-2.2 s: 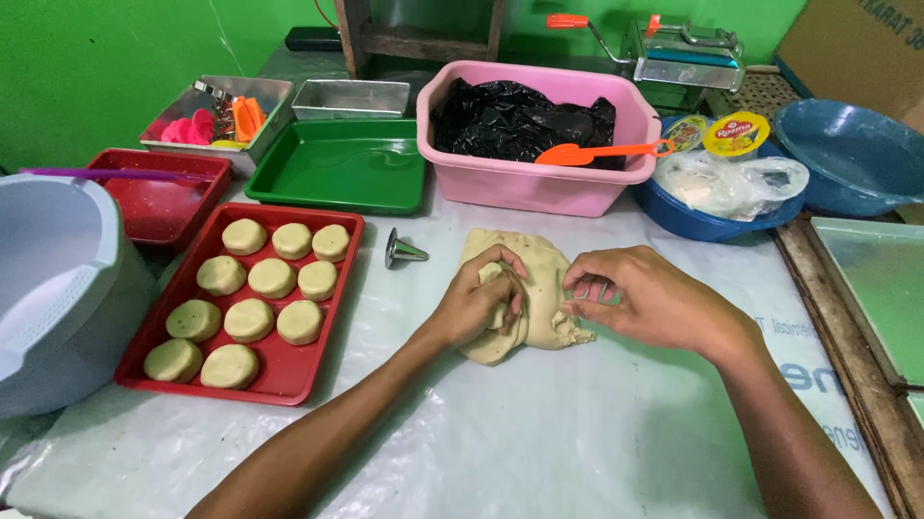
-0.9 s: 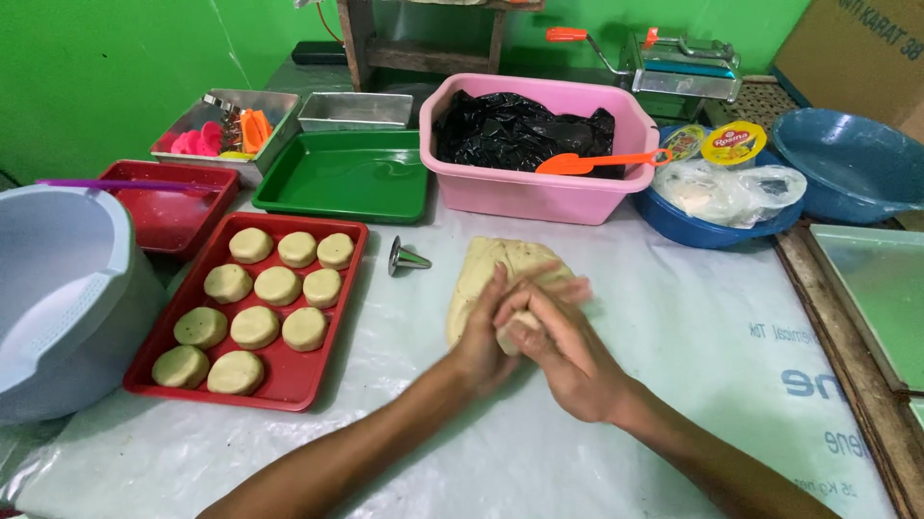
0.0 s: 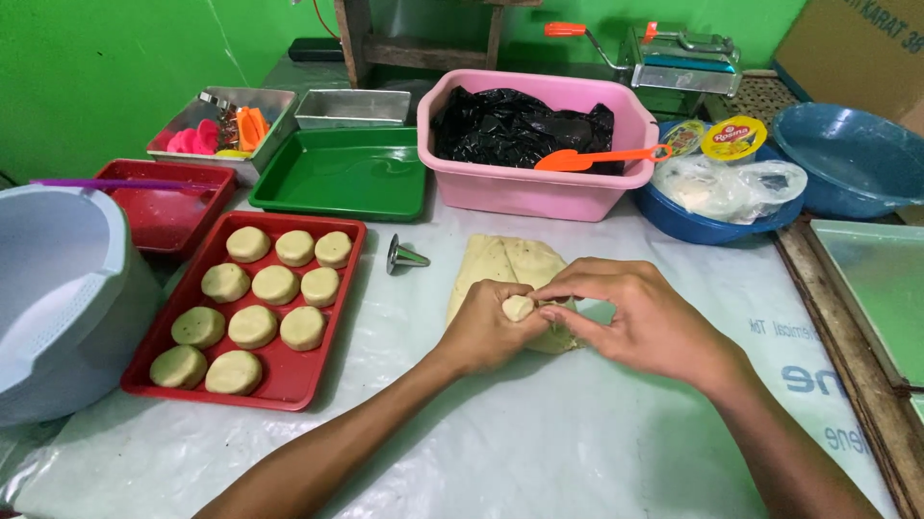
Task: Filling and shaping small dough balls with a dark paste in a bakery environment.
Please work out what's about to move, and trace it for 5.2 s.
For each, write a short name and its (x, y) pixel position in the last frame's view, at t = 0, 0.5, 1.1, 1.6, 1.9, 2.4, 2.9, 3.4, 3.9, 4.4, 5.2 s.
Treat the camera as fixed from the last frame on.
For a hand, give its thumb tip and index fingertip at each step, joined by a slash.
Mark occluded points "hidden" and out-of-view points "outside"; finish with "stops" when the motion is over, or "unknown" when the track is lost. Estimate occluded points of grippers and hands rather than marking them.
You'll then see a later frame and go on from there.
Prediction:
left hand: (554, 311)/(535, 326) (547, 313)/(534, 324) (528, 289)/(533, 319) (529, 288)/(527, 312) (538, 294)/(530, 308) (539, 295)/(532, 314) (538, 304)/(532, 317) (541, 303)/(533, 317) (543, 307)/(535, 321) stops
right hand: (555, 317)/(534, 303) (542, 316)/(527, 304) (595, 311)/(580, 298) (562, 328)/(577, 302) (556, 329)/(578, 313) (583, 339)/(591, 318) (587, 334)/(589, 328) (561, 353)/(585, 328) (565, 332)/(587, 327) (563, 322)/(590, 326) (590, 354)/(587, 330)

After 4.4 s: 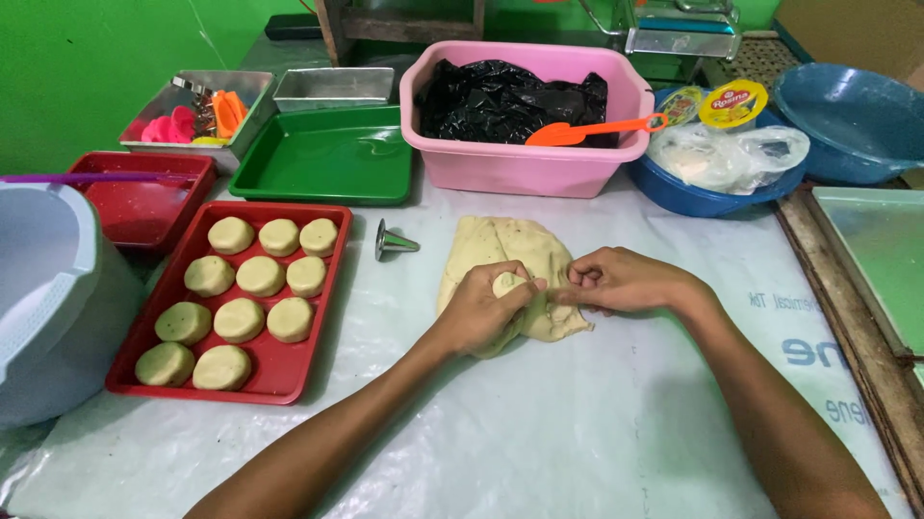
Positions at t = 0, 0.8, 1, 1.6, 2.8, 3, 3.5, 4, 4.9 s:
left hand: (542, 291)/(532, 306) (544, 289)/(532, 304) (541, 291)/(531, 306) (541, 299)/(533, 306) (540, 282)/(552, 273) (534, 277)/(532, 298) (527, 286)/(528, 303) (531, 276)/(520, 320) (439, 206)/(528, 198)
right hand: (560, 303)/(588, 306) (589, 335)/(585, 310) (587, 334)/(584, 312) (579, 320)/(590, 305) (551, 286)/(525, 268) (543, 287)/(532, 265) (567, 310)/(563, 301) (584, 309)/(576, 291) (516, 245)/(509, 276)

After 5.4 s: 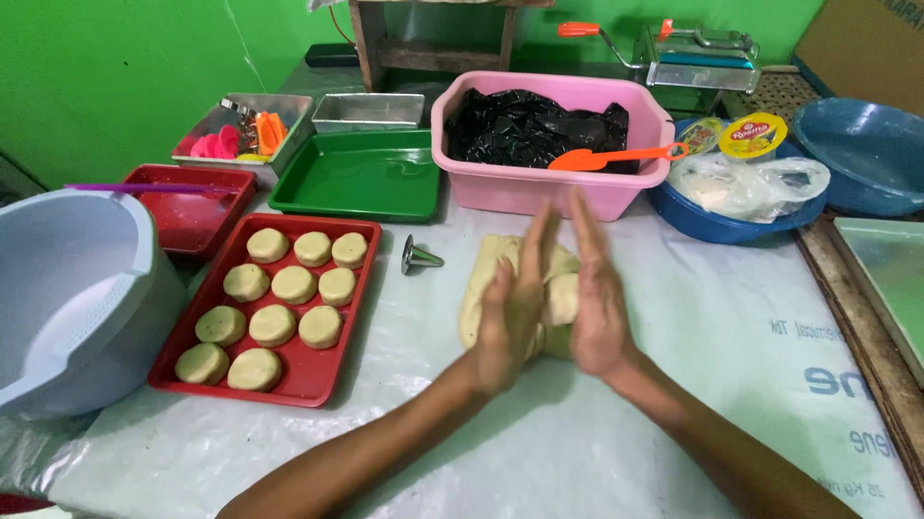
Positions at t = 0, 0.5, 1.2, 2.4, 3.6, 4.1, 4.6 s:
small dough ball: (563, 298) (601, 332) hidden (558, 309) (539, 257) (542, 255) (557, 261)
left hand: (508, 270)/(549, 199) (587, 372)/(594, 248) (648, 472)/(635, 265) (578, 282)/(565, 334) (527, 223)/(557, 232) (533, 243)/(545, 233) (560, 253)/(576, 225)
right hand: (590, 264)/(575, 197) (656, 288)/(631, 204) (660, 258)/(615, 239) (613, 297)/(563, 216) (547, 275)/(556, 244) (572, 256)/(565, 247) (574, 259)/(592, 301)

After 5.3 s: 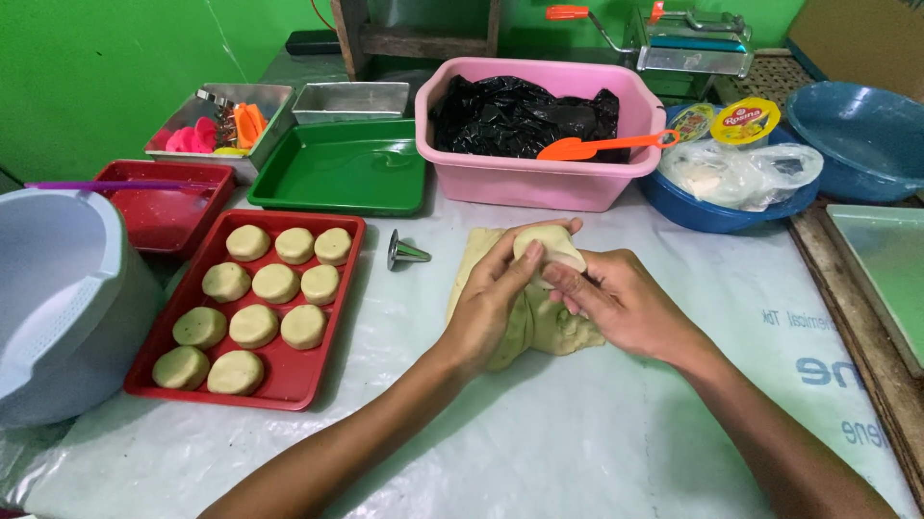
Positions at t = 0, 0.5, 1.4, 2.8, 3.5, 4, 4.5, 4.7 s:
small dough ball: (547, 254) (553, 264) (568, 277) (568, 293) (563, 271) (557, 279) (540, 266) (539, 266)
left hand: (547, 243)/(570, 214) (550, 247)/(572, 224) (564, 282)/(560, 281) (573, 299)/(571, 284) (551, 287)/(548, 278) (558, 295)/(559, 275) (544, 272)/(542, 270) (547, 277)/(541, 243)
right hand: (555, 270)/(566, 312) (554, 276)/(568, 300) (574, 261)/(589, 285) (568, 243)/(605, 288) (568, 272)/(573, 251) (564, 274)/(562, 256) (558, 274)/(552, 227) (565, 276)/(550, 240)

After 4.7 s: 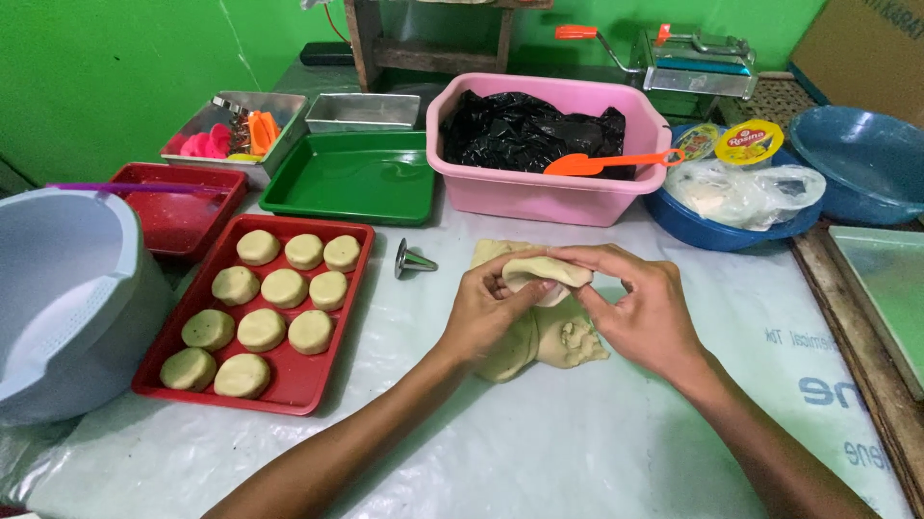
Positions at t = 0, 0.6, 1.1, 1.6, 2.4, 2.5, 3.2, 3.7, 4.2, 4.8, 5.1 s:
right hand: (571, 287)/(557, 252) (569, 274)/(563, 255) (568, 273)/(581, 278) (575, 282)/(565, 260) (587, 297)/(551, 259) (581, 288)/(555, 250) (571, 273)/(568, 274) (564, 286)/(568, 264) (565, 292)/(553, 267) (563, 283)/(564, 247) (558, 292)/(546, 245)

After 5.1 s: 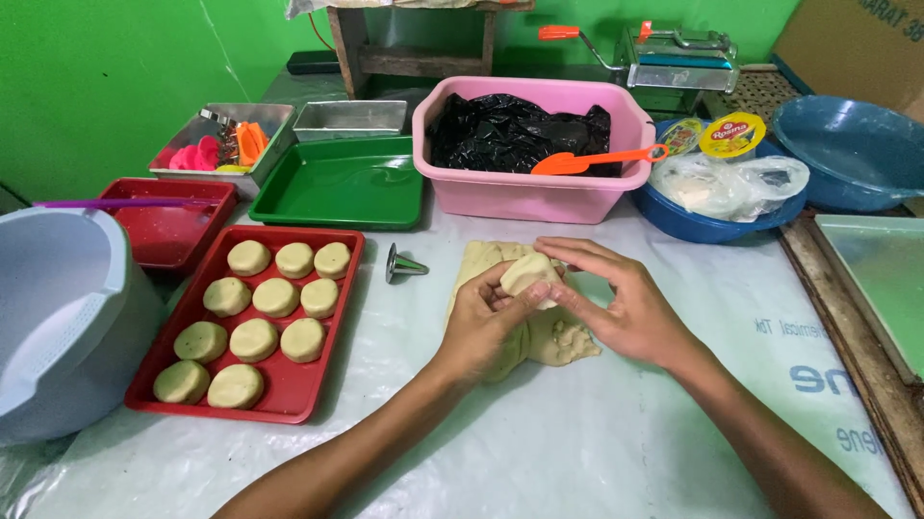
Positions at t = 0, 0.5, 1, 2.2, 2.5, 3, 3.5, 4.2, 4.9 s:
small dough ball: (530, 278) (531, 291) (541, 301) (561, 319) (569, 316) (537, 280) (519, 299) (491, 294) hidden
left hand: (546, 291)/(543, 268) (553, 292)/(538, 245) (566, 320)/(532, 254) (561, 329)/(536, 251) (569, 333)/(544, 264) (533, 280)/(532, 260) (525, 267)/(525, 235) (531, 266)/(513, 319) (480, 233)/(545, 260)
right hand: (548, 291)/(534, 245) (539, 344)/(528, 250) (542, 347)/(529, 252) (538, 351)/(530, 281) (530, 327)/(538, 304) (536, 308)/(538, 248) (518, 311)/(528, 264) (543, 277)/(542, 261) (573, 252)/(574, 303)

